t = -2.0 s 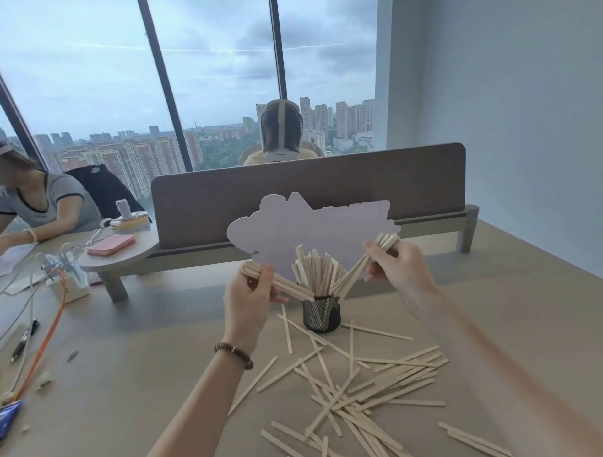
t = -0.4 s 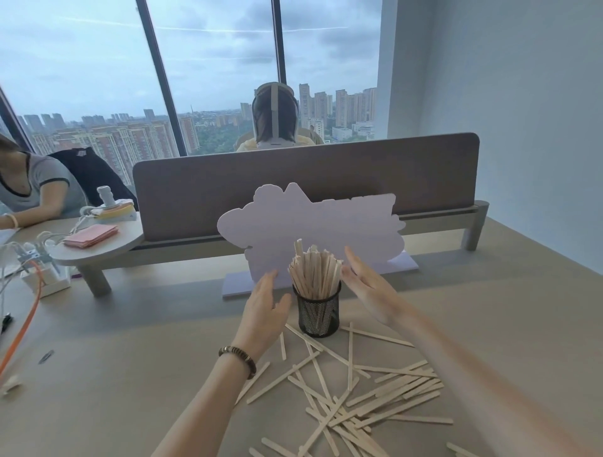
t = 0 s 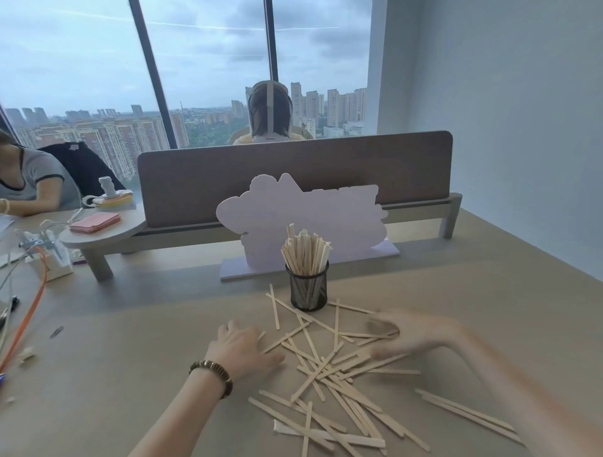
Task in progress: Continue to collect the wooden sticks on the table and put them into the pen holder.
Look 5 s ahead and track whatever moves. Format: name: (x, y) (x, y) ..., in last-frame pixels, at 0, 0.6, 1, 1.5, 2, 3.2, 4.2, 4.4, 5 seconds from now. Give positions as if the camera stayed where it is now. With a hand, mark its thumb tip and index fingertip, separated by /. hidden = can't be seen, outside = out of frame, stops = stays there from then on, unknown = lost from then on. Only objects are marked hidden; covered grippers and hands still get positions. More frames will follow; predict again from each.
bundle of wooden sticks: (306, 382) (297, 382) (309, 382) (292, 376) (291, 379) (291, 385) (289, 388) (293, 387) (284, 376)
bundle of wooden sticks: (363, 356) (375, 364) (388, 368) (362, 356) (366, 362) (366, 362) (373, 320) (379, 313) (391, 307)
left hand: (285, 353)/(259, 339) (305, 431)/(288, 345) (313, 449)/(309, 358) (284, 409)/(299, 348) (284, 402)/(304, 362) (303, 396)/(323, 370) (286, 400)/(307, 389) (293, 399)/(305, 398) (293, 380)/(292, 379)
right hand: (368, 352)/(366, 315) (390, 385)/(379, 335) (452, 411)/(434, 405) (365, 369)/(360, 335) (374, 363)/(368, 346) (374, 367)/(364, 355) (364, 317)/(366, 325) (357, 303)/(362, 310) (368, 281)/(379, 313)

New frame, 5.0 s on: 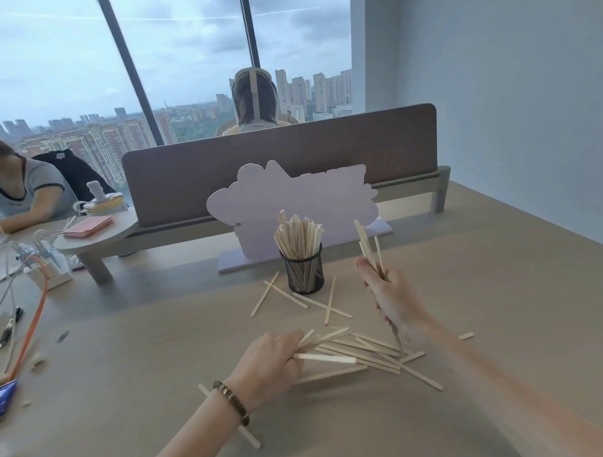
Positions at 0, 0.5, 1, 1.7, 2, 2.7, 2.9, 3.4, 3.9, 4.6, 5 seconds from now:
bundle of wooden sticks: (287, 356) (268, 306) (272, 323) (269, 329) (269, 331) (273, 333) (276, 332) (269, 313) (267, 320) (269, 230) (278, 244)
bundle of wooden sticks: (380, 278) (382, 278) (362, 307) (351, 312) (349, 312) (348, 308) (348, 309) (350, 301) (345, 310) (328, 216) (321, 231)
left hand: (294, 357)/(293, 356) (285, 280)/(275, 322) (292, 289)/(286, 313) (283, 294)/(279, 331) (281, 292)/(276, 332) (290, 289)/(282, 321) (289, 290)/(283, 320) (279, 285)/(270, 306) (262, 303)/(263, 309) (259, 214)/(258, 223) (280, 232)/(273, 238)
right hand: (358, 257)/(371, 286) (356, 250)/(379, 284) (327, 282)/(351, 304) (316, 287)/(341, 310) (318, 288)/(346, 316) (314, 286)/(330, 299) (316, 289)/(327, 296) (325, 269)/(345, 297) (331, 281)/(340, 301) (330, 197)/(326, 213) (313, 220)/(313, 207)

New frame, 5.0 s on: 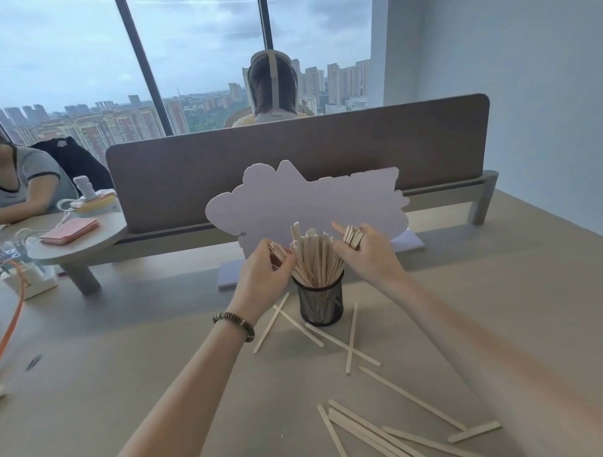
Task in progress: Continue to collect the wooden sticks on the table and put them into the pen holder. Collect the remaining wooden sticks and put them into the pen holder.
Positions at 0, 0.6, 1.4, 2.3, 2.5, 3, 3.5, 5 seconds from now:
bundle of wooden sticks: (290, 268) (304, 269) hidden hidden hidden hidden hidden hidden
bundle of wooden sticks: (344, 253) (331, 264) hidden hidden hidden hidden hidden hidden
small bundle of wooden sticks: hidden hidden (369, 435) (268, 443) (293, 439) (324, 428) (355, 453) (322, 456)
small bundle of wooden sticks: hidden hidden (352, 348) (462, 419) (474, 419) (449, 421) (409, 410) (400, 430)
left hand: (293, 251)/(283, 258) (299, 260)/(290, 229) (280, 343)/(291, 327) outside/(269, 451) (250, 453)/(284, 443) (288, 426)/(312, 414) outside/(360, 449) outside/(310, 439)
right hand: (335, 237)/(333, 220) (329, 244)/(326, 222) (353, 348)/(339, 328) (480, 411)/(439, 395) (451, 406)/(433, 396) (446, 421)/(427, 403) (374, 389)/(352, 372) (409, 436)/(401, 420)

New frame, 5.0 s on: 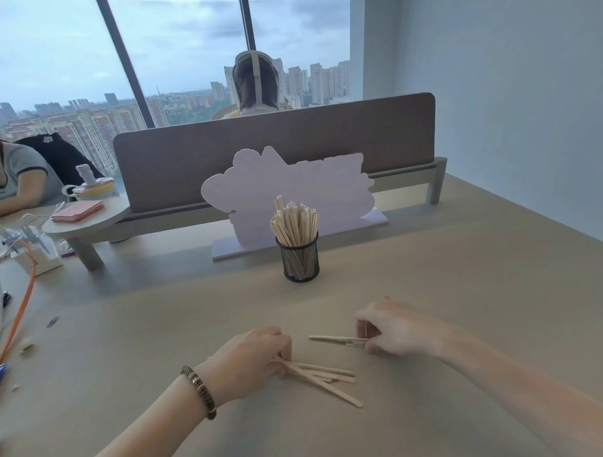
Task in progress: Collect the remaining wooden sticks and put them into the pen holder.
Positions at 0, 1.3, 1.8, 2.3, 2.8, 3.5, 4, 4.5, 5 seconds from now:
small bundle of wooden sticks: (301, 370) (289, 345) (274, 329) (271, 297) (280, 302) (277, 298) (268, 299) (276, 309) (279, 303)
small bundle of wooden sticks: (358, 341) (370, 307) (382, 306) (369, 299) (345, 295) (350, 298) (350, 297) (348, 306) (345, 292)
left hand: (287, 363)/(291, 352) (296, 340)/(285, 349) (298, 310)/(273, 342) (284, 268)/(290, 322) (303, 277)/(288, 311) (292, 265)/(302, 300) (280, 284)/(295, 314) (286, 276)/(285, 306) (281, 282)/(287, 289)
right hand: (364, 344)/(359, 335) (373, 311)/(361, 313) (356, 280)/(355, 293) (354, 258)/(376, 299) (327, 268)/(345, 303) (334, 276)/(339, 310) (331, 280)/(345, 312) (332, 278)/(340, 305) (338, 280)/(330, 286)

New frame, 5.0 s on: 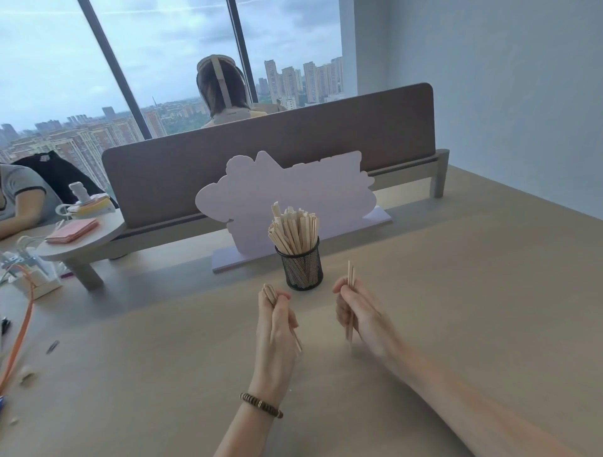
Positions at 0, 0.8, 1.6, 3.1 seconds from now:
small bundle of wooden sticks: (282, 317) (258, 240) (277, 239) (287, 243)
small bundle of wooden sticks: (351, 302) (341, 250) (311, 230) (308, 237)
left hand: (281, 295)/(289, 302) (253, 225)/(256, 231) (285, 234)/(253, 205) (246, 230)/(279, 245)
right hand: (342, 288)/(334, 295) (335, 247)/(337, 247) (307, 224)/(318, 195) (328, 211)/(316, 227)

